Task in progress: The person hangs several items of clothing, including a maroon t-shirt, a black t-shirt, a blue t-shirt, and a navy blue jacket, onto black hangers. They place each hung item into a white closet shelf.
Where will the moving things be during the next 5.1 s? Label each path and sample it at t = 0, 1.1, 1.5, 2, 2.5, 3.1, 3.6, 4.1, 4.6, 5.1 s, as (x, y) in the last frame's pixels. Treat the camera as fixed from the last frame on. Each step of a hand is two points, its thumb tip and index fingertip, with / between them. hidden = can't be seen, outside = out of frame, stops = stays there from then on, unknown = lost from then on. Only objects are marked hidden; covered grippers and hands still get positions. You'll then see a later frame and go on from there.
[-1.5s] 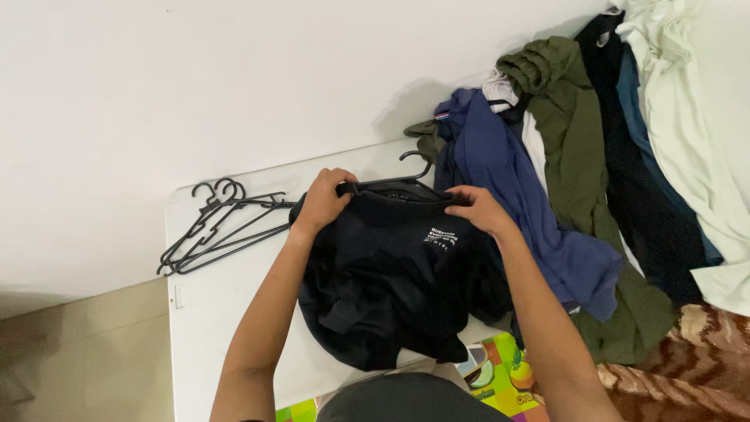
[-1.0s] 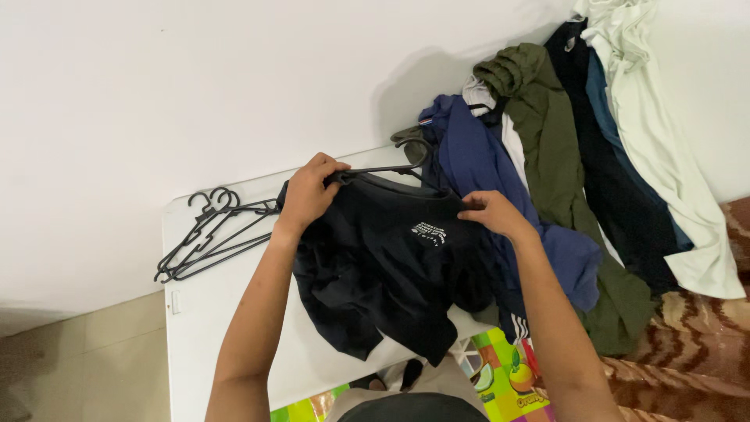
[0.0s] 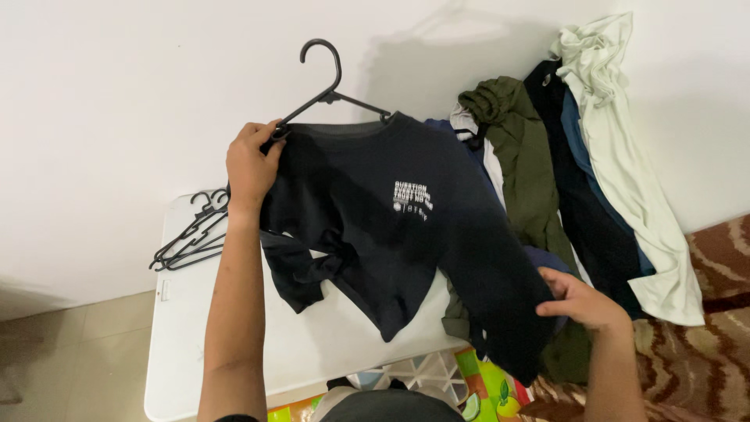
black sweatshirt with white print: (381, 217) (472, 241) (482, 257) (493, 260) (549, 348) outside outside hidden hidden hidden
black plastic hanger: (330, 98) (561, 148) (575, 172) (600, 214) (721, 414) outside hidden hidden hidden hidden
left hand: (283, 141)/(282, 120) (294, 209)/(302, 199) (285, 209)/(296, 200) (430, 272)/(427, 227) (459, 320)/(474, 290) outside outside unknown
right hand: (539, 312)/(525, 284) (592, 182)/(595, 182) (589, 208)/(588, 206) (605, 258)/(599, 257) outside outside outside unknown

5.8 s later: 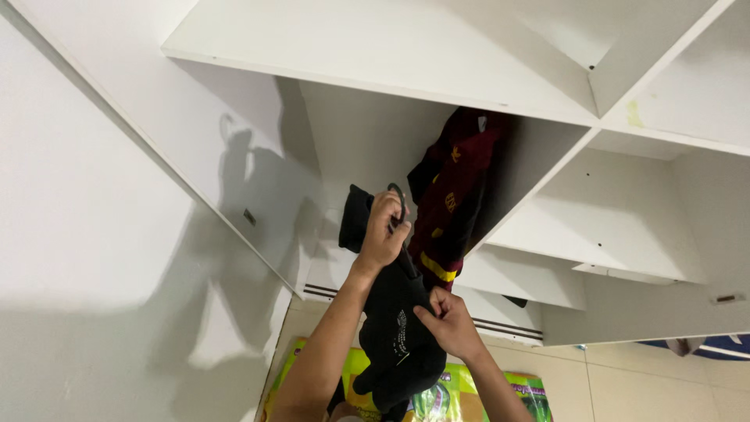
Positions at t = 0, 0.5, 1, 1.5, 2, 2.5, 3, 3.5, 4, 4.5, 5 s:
black sweatshirt with white print: (393, 316) (397, 255) (402, 194) (388, 194) (371, 144) (366, 125) (331, 183) (331, 183) hidden hidden hidden
black plastic hanger: (401, 229) (405, 183) (415, 142) (399, 102) (393, 60) (371, 62) hidden hidden hidden hidden hidden
left hand: (408, 216)/(401, 219) (419, 178)/(414, 178) (419, 179)/(412, 166) (391, 117)/(394, 109) (382, 74)/(380, 60) (357, 123)/(352, 97) (334, 268)/(336, 266) outside outside unknown
right hand: (415, 307)/(439, 312) (406, 269)/(414, 280) (401, 212)/(401, 201) (372, 161)/(383, 151) (368, 112)/(375, 101) (369, 155)/(372, 145) (347, 272)/(343, 274) outside outside unknown

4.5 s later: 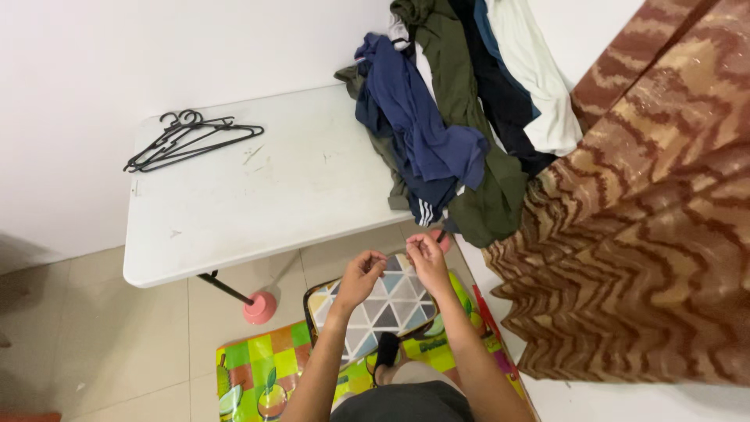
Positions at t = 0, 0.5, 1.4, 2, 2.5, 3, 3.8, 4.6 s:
blue sweatshirt with teal logo: (416, 117) (416, 117) (389, 117) (372, 103) (328, 129) (310, 132) (306, 175) (317, 184)
left hand: (383, 266)/(385, 264) (348, 213)/(351, 212) (387, 118)/(366, 114) (359, 86)/(365, 91) (321, 105)/(309, 104) (256, 137)/(260, 147) (265, 172)/(253, 153) (284, 170)/(295, 180)
right hand: (408, 250)/(409, 247) (382, 192)/(383, 190) (387, 123)/(403, 109) (369, 104)/(367, 101) (336, 117)/(343, 131) (359, 101)/(355, 114) (302, 178)/(317, 153) (333, 174)/(331, 170)

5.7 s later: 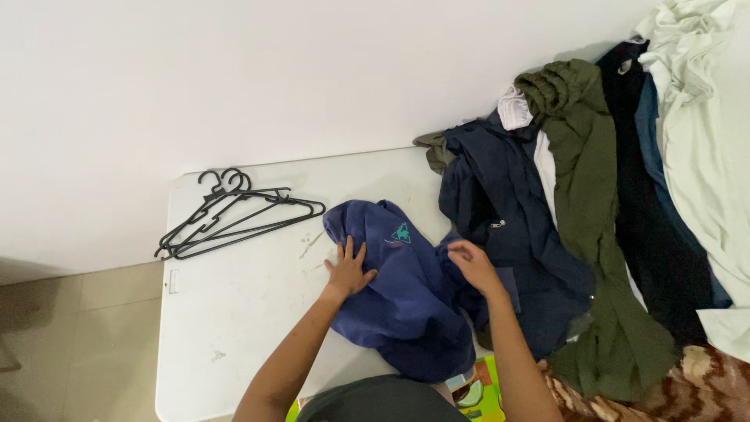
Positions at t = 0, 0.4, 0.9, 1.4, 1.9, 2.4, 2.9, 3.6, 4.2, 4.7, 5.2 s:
blue sweatshirt with teal logo: (398, 287) (395, 295) (412, 274) (403, 286) (401, 286) (399, 264) (405, 265) (408, 275) (410, 294) (399, 293) (400, 296)
left hand: (375, 273)/(363, 243) (344, 241)/(339, 240) (364, 227)/(373, 225) (355, 232)/(353, 224) (346, 229)/(346, 226) (351, 200)/(340, 180) (371, 288)/(367, 276) (314, 316)/(310, 331) (352, 327)/(360, 328) (336, 346)/(327, 345) (319, 264)/(333, 266)
right hand: (450, 254)/(447, 249) (400, 247)/(402, 236) (488, 198)/(470, 199) (443, 223)/(449, 216) (474, 217)/(479, 225) (466, 213)/(473, 203) (428, 308)/(446, 296) (517, 285)/(513, 277) (473, 346)/(473, 332) (465, 341)/(474, 338) (460, 276)/(468, 270)

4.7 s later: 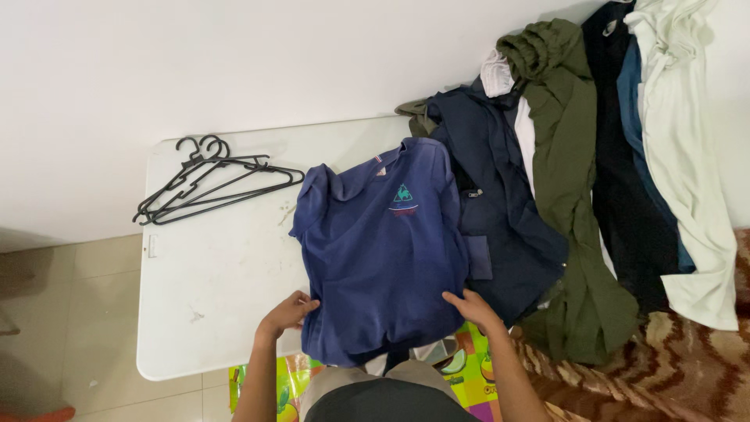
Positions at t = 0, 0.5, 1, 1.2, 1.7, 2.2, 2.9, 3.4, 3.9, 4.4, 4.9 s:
blue sweatshirt with teal logo: (381, 252) (382, 255) (372, 251) (369, 250) (372, 256) (374, 260) (364, 233) stops
black plastic hanger: (202, 175) (202, 175) (202, 175) (202, 175) (202, 175) (202, 175) (202, 175) (202, 175) (195, 168) (251, 132) (393, 149)
left hand: (318, 301)/(311, 302) (300, 223)/(314, 227) (296, 209)/(300, 201) (253, 201)/(249, 198) (240, 228)/(230, 218) (346, 209)/(347, 204) (337, 163)/(331, 157) (309, 127)/(307, 124) (252, 162)/(249, 158) (302, 152)/(302, 143) (401, 213)/(414, 198)
right hand: (443, 293)/(453, 292) (439, 232)/(447, 227) (423, 218)/(412, 223) (463, 208)/(459, 206) (444, 227)/(454, 231) (398, 179)/(398, 165) (379, 175)/(384, 151) (375, 176)/(382, 156) (371, 182)/(380, 163) (375, 145)/(358, 156) (401, 137)/(399, 140)

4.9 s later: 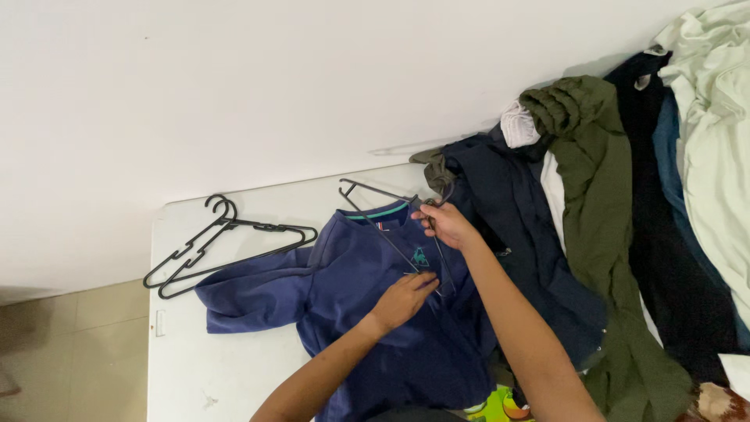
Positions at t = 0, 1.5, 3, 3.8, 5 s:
blue sweatshirt with teal logo: (387, 311) (384, 304) (383, 294) (386, 304) (388, 326)
black plastic hanger: (412, 217) (374, 201) (384, 187) (375, 189) (405, 208)
left hand: (423, 297)/(438, 282) (358, 211)/(358, 208) (385, 182)/(383, 187) (325, 220)/(324, 207) (325, 244)/(328, 235)
right hand: (423, 205)/(420, 206) (363, 191)/(376, 198) (403, 198)/(407, 193) (412, 196)/(414, 192) (479, 256)/(474, 251)

